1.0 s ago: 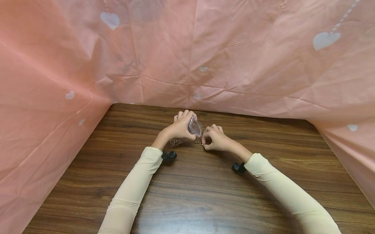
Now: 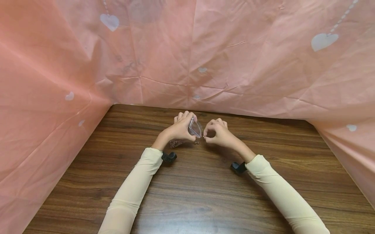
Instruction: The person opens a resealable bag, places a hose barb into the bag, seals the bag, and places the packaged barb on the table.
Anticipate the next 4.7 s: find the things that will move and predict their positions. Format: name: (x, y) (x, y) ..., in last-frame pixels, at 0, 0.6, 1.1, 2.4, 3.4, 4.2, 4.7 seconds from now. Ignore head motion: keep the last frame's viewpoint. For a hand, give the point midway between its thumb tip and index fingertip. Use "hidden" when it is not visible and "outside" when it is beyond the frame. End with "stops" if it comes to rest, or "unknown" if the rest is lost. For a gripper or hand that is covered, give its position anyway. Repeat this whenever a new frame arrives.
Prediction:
small metal hose barb: (204, 137) (206, 132) (206, 125) (203, 127) (201, 128) hidden hidden
right hand: (208, 138) (211, 132) (210, 127) (206, 128) stops

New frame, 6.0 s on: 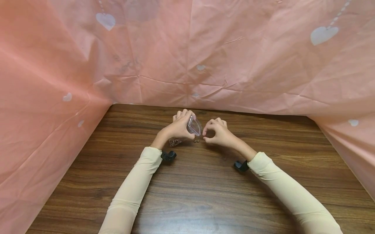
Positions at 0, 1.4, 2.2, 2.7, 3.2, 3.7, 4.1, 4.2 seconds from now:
right hand: (208, 138) (203, 143) (204, 146) (204, 147) (207, 147) (209, 146) (209, 142) (209, 141)

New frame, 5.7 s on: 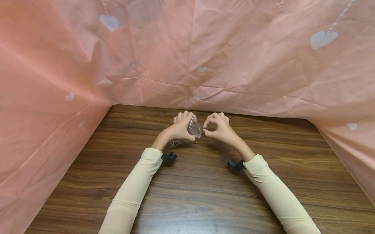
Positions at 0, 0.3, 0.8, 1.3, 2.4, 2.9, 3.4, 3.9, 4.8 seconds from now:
right hand: (208, 130) (207, 129) (204, 127) (203, 126) (205, 129) (207, 134) (205, 139) (202, 143) (200, 144)

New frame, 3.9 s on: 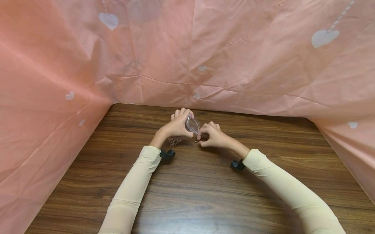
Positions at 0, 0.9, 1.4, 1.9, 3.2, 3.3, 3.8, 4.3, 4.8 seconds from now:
small metal hose barb: (196, 142) (196, 142) (196, 143) (196, 145) (205, 141) (206, 140) (208, 135) (208, 130) (208, 125)
right hand: (203, 142) (200, 144) (201, 145) (200, 145) (209, 142) (209, 141) (211, 136) (212, 131) (212, 126)

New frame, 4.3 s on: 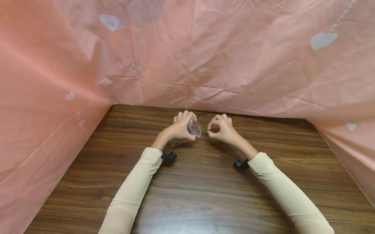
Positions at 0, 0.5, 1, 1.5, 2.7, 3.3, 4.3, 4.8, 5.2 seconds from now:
small metal hose barb: (208, 131) (207, 126) (207, 123) (204, 125) hidden hidden hidden hidden hidden
left hand: (198, 130) (199, 130) (202, 130) (203, 130) (202, 130) (199, 126) (199, 123) (201, 121) (202, 118)
right hand: (212, 132) (212, 127) (210, 124) (208, 126) (206, 127) (207, 127) (207, 128) (210, 124) (210, 121)

